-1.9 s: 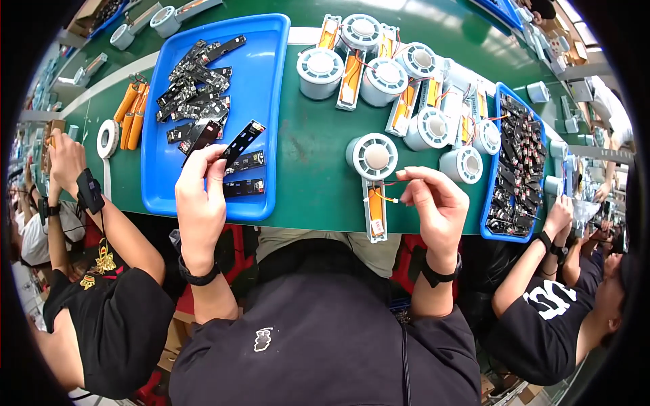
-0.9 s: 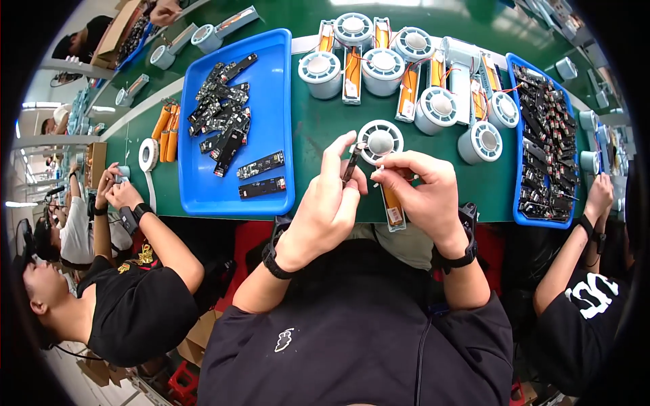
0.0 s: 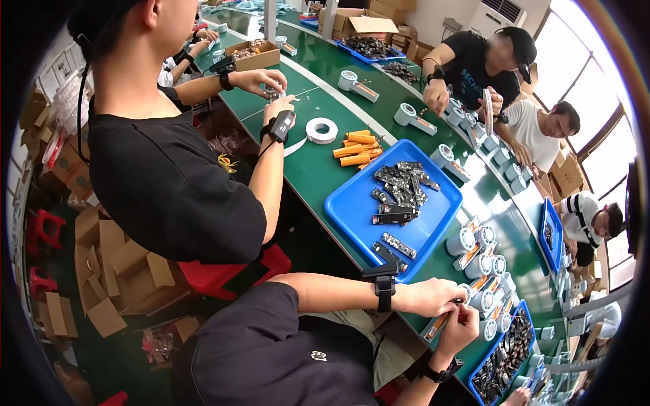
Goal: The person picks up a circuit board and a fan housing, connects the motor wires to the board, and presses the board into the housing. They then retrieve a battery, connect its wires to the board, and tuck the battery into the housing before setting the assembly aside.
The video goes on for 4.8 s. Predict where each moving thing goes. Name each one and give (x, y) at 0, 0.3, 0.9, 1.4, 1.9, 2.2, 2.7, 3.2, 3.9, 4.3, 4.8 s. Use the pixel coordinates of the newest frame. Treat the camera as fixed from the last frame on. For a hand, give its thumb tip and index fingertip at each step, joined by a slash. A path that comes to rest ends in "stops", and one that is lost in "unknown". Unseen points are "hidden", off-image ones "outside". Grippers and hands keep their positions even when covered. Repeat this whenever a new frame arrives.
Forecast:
black circuit board: (456, 301) (452, 303) (460, 307) (462, 297) (465, 291) hidden hidden hidden (476, 294) stops
left hand: (453, 309)/(461, 299) (447, 314)/(456, 302) (456, 316)/(465, 306) (457, 303)/(468, 288) (463, 300)/(473, 285) (469, 295)/(480, 282) (477, 297)/(490, 284) (477, 300)/(490, 285) (477, 303)/(488, 289) stops
right hand: (458, 305)/(460, 307) (454, 307)/(457, 309) (462, 308)/(463, 310) (464, 302)/(467, 296) (463, 295)/(468, 291) (472, 292)/(476, 287) (476, 298)/(482, 292) (478, 294)/(482, 291) (476, 300)/(479, 296) (472, 298)/(478, 292) (474, 301)/(480, 300)

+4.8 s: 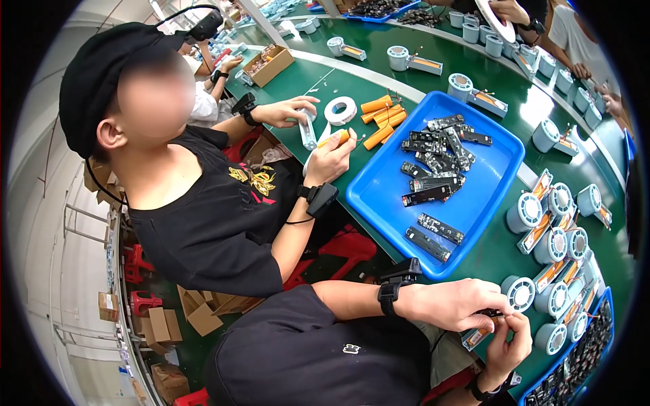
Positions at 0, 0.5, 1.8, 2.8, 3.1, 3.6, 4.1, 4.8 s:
black circuit board: (490, 313) (519, 279) (539, 282) (549, 278) (533, 260) (536, 254) stops
left hand: (487, 326)/(506, 309) (501, 296)/(526, 284) (515, 281)/(537, 274) (524, 273)/(544, 264) (510, 260)/(531, 250) (502, 275)/(523, 275) (506, 286)/(526, 281) (512, 291)/(528, 285)
right hand: (503, 313)/(508, 314) (514, 290)/(535, 284) (529, 288)/(533, 282) (533, 293)/(543, 285) (511, 286)/(521, 279) (517, 287)/(525, 282) (515, 293)/(520, 286) (520, 297)/(523, 295)

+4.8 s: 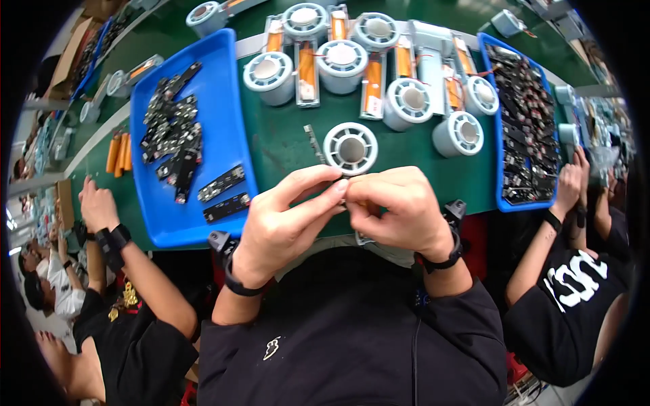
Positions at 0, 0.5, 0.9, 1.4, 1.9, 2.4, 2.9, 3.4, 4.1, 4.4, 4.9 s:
black circuit board: (315, 145) (315, 145) (343, 191) (357, 215) (371, 235) (365, 226) (359, 217) (369, 207) (373, 240) outside outside
light blue fan housing with orange battery: (353, 168) (353, 168) (353, 168) (343, 185) (363, 238) (347, 270) (328, 187) (345, 188) (355, 220) outside outside
light blue fan housing with orange battery: (93, 105) (93, 105) (93, 105) (93, 105) (93, 105) (93, 105) (93, 105) (93, 105) (93, 105) (158, 45) (237, 3)
left hand: (336, 206)/(348, 184) (362, 201)/(383, 177) (359, 198)/(375, 167) (326, 224)/(358, 194) (333, 276)/(329, 268) (319, 285)/(314, 278) (312, 236)/(313, 215) (326, 216)/(328, 205) (320, 238)/(317, 231) outside (223, 9)/outside
right hand: (357, 201)/(356, 200) (397, 200)/(404, 198) (401, 190)/(408, 182) (356, 245)/(356, 225) (363, 264)/(368, 241) (335, 282)/(337, 256) (346, 223)/(348, 197) (361, 215)/(363, 190) (384, 230)/(371, 203) (471, 240)/(406, 200) (466, 235)/(399, 213)

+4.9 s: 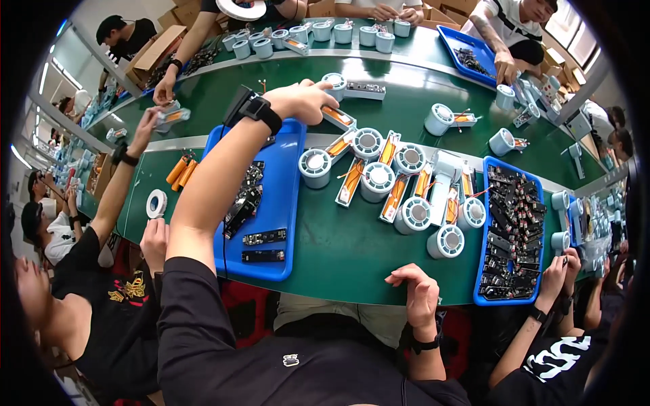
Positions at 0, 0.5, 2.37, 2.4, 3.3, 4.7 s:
light blue fan housing with orange battery: (325, 110) (345, 81) (322, 149) stops
light blue fan housing with orange battery: (193, 120) (193, 120) (193, 120) (193, 120) (453, 144) (452, 151)
light blue fan housing with orange battery: (170, 118) (170, 118) (170, 118) (170, 118) (170, 118) (352, 99)
left hand: (315, 110)/(333, 103) (337, 102)/(336, 92) (380, 173)/(394, 145) (387, 147)/(393, 120) (476, 145)/(472, 142) (326, 96)/(338, 88)
right hand: (427, 283)/(393, 273) (415, 282)/(389, 277) (440, 268)/(428, 271) (440, 269)/(429, 272) (447, 278)/(442, 277) (451, 271)/(445, 271)

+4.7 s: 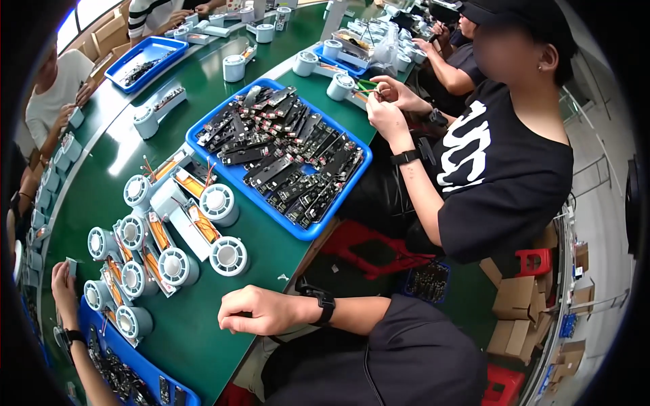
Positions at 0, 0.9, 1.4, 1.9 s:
light blue fan housing with orange battery: (70, 272) hidden outside outside
right hand: (229, 326)/(229, 329) (216, 380)/(218, 383) (225, 397)/(228, 395) (220, 399)/(222, 396)

